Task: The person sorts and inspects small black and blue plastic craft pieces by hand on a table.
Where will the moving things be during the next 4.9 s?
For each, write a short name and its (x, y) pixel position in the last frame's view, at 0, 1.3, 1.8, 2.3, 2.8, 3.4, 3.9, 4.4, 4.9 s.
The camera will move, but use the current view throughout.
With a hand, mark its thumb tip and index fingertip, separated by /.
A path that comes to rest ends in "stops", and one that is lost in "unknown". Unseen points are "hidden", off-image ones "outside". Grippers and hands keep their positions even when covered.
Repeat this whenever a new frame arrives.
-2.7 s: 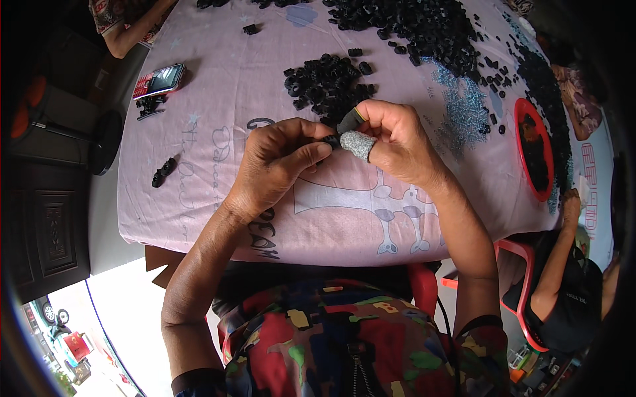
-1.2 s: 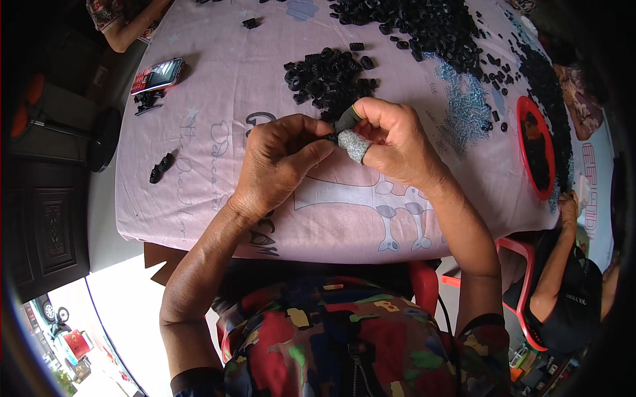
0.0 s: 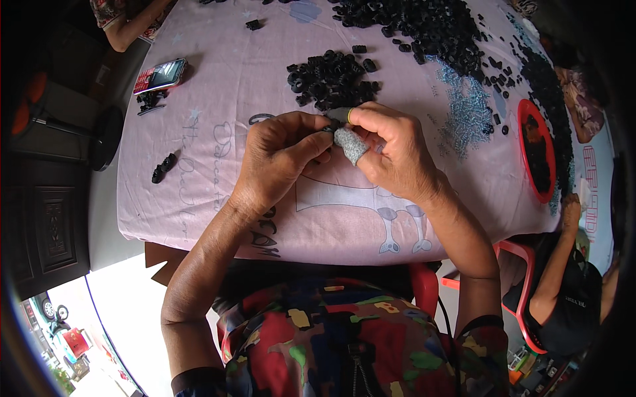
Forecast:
left hand: (327, 136)/(330, 127) (330, 147)/(331, 133) (330, 151)/(331, 140) (332, 145)/(330, 134) (331, 134)/(333, 130) stops
right hand: (348, 138)/(346, 124) (356, 141)/(354, 131) (358, 142)/(358, 136) (353, 141)/(352, 129) (343, 151)/(346, 126) (345, 146)/(342, 119) (357, 139)/(349, 113) (359, 137)/(350, 114) (357, 133)/(350, 114)

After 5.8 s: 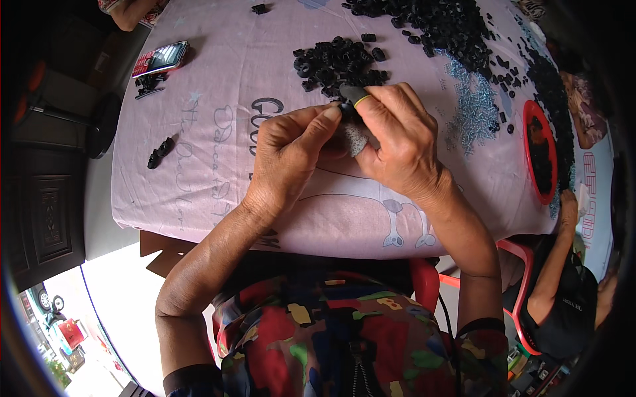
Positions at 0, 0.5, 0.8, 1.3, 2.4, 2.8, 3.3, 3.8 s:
small black plastic piece: (346, 109) (353, 113) (345, 113) (326, 112) (210, 130) (180, 138) stops
left hand: (334, 114)/(343, 111) (327, 104)/(342, 112) (332, 109)/(343, 116) (307, 112)/(311, 115) (231, 133)/(218, 128) (321, 129)/(322, 111) (316, 112)/(322, 85) (320, 100)/(330, 82)
right hand: (367, 120)/(359, 96) (370, 120)/(364, 97) (359, 127)/(354, 97) (361, 127)/(355, 100) (450, 109)/(452, 107) (428, 112)/(424, 102) (419, 118)/(414, 107) (404, 124)/(399, 111)

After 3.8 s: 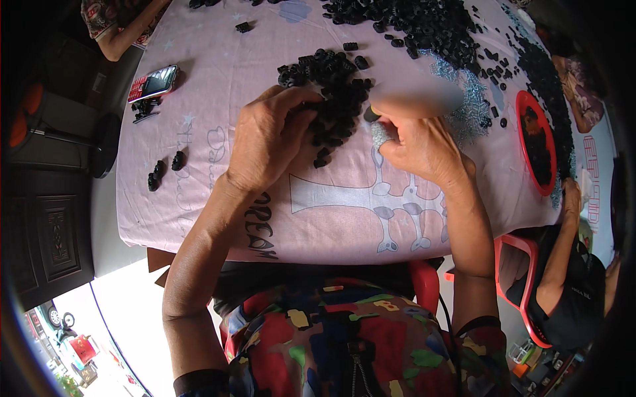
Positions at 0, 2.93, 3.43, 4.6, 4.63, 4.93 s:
small black plastic piece: hidden (297, 143) (309, 134) (317, 131) stops
left hand: (308, 114)/(316, 96) (299, 152)/(301, 143) (311, 146)/(316, 136) (314, 138)/(320, 130) (314, 138)/(320, 130) (319, 142)/(322, 130)
right hand: (392, 131)/(387, 118) (536, 350)/(571, 333) (358, 138)/(350, 133) (338, 140)/(335, 124) (338, 141)/(335, 125) (341, 129)/(337, 124)

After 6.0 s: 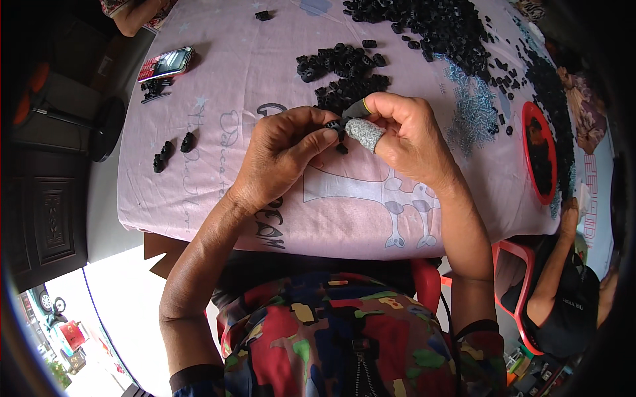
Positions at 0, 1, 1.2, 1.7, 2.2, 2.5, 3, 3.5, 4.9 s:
left hand: (334, 133)/(339, 123) (331, 131)/(337, 125) (329, 130)/(337, 123) (334, 135)/(339, 128) (333, 139)/(339, 131) (334, 138)/(339, 131) (334, 143)/(339, 131) (335, 140)/(338, 127) (334, 142)/(340, 136)
right hand: (363, 128)/(360, 125) (366, 126)/(364, 126) (367, 129)/(363, 128) (366, 132)/(366, 131) (363, 134)/(365, 132) (361, 137)/(364, 135) stops

